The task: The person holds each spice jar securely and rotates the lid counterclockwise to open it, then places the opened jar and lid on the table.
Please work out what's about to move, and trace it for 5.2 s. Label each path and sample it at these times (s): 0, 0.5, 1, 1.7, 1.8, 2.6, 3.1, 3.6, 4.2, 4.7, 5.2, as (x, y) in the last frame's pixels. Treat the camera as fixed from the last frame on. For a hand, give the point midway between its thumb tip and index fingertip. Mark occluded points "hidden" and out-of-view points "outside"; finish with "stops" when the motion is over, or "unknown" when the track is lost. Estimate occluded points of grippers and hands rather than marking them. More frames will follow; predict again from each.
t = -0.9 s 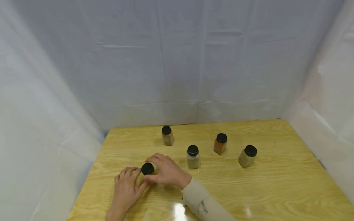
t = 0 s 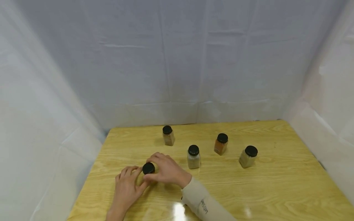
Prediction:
black lid with white liner: (148, 168) (148, 169) (148, 168) (147, 168) (148, 168) (148, 168) (148, 168) (147, 168) (148, 168) (149, 169) (151, 189)
right hand: (142, 167) (144, 167) (141, 167) (145, 166) (143, 167) (144, 166) (143, 166) (144, 166) (141, 167) (142, 169) (145, 187)

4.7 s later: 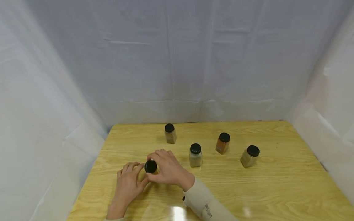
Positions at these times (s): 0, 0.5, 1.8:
black lid with white liner: (150, 166) (153, 186) (156, 208)
right hand: (144, 166) (147, 184) (153, 204)

